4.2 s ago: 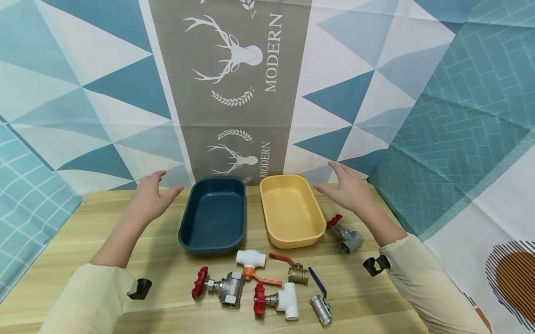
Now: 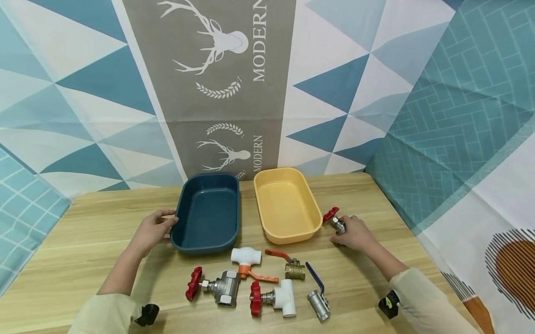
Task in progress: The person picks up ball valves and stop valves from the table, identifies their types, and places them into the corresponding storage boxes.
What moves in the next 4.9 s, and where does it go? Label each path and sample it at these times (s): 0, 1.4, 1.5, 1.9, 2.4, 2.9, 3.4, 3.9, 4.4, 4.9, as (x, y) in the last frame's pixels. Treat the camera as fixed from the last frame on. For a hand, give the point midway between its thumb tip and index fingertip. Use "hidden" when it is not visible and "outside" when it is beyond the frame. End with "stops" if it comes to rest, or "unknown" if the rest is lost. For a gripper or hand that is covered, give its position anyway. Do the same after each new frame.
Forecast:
metal stop valve with red handwheel: (341, 226) (344, 217) (345, 215) (345, 206) (339, 200) (329, 197) (318, 193) (307, 189) (296, 188) (287, 187)
right hand: (332, 233) (338, 223) (339, 221) (338, 213) (332, 207) (323, 203) (311, 200) (300, 197) (290, 195) (281, 194)

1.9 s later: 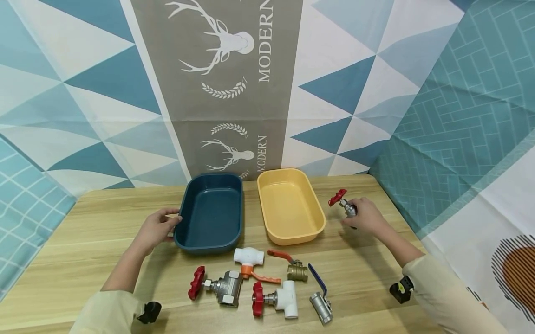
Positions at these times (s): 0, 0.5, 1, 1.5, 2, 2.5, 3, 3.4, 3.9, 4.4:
metal stop valve with red handwheel: (349, 208) (343, 202) (333, 198) (322, 194) (311, 190) (300, 188) (291, 188) (284, 187) (276, 188) (268, 184)
right hand: (342, 214) (336, 209) (327, 205) (315, 202) (304, 198) (294, 196) (284, 195) (277, 195) (268, 194) (261, 192)

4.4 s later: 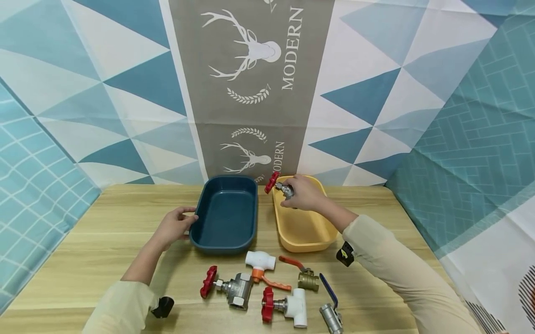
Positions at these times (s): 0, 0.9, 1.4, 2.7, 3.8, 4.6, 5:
metal stop valve with red handwheel: (285, 189) (273, 190) (266, 190) (253, 190) (245, 192) (238, 193) (236, 194)
right hand: (278, 196) (266, 195) (259, 195) (246, 196) (238, 199) (231, 200) (228, 201)

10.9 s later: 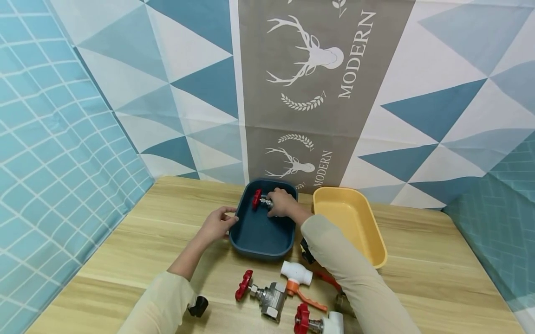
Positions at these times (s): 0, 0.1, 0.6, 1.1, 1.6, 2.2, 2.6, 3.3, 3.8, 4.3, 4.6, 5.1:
right hand: (262, 208) (262, 208) (262, 208) (262, 207) (263, 207) (263, 206) (265, 202) (266, 196) (268, 194) (271, 195) (272, 196) (275, 198)

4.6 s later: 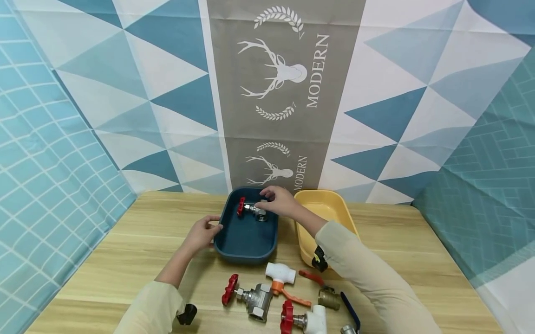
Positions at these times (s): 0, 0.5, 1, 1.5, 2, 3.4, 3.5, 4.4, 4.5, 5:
right hand: (253, 201) (256, 202) (257, 209) (260, 212) (264, 217) (275, 233) (275, 235) (281, 248) (281, 250) (284, 261)

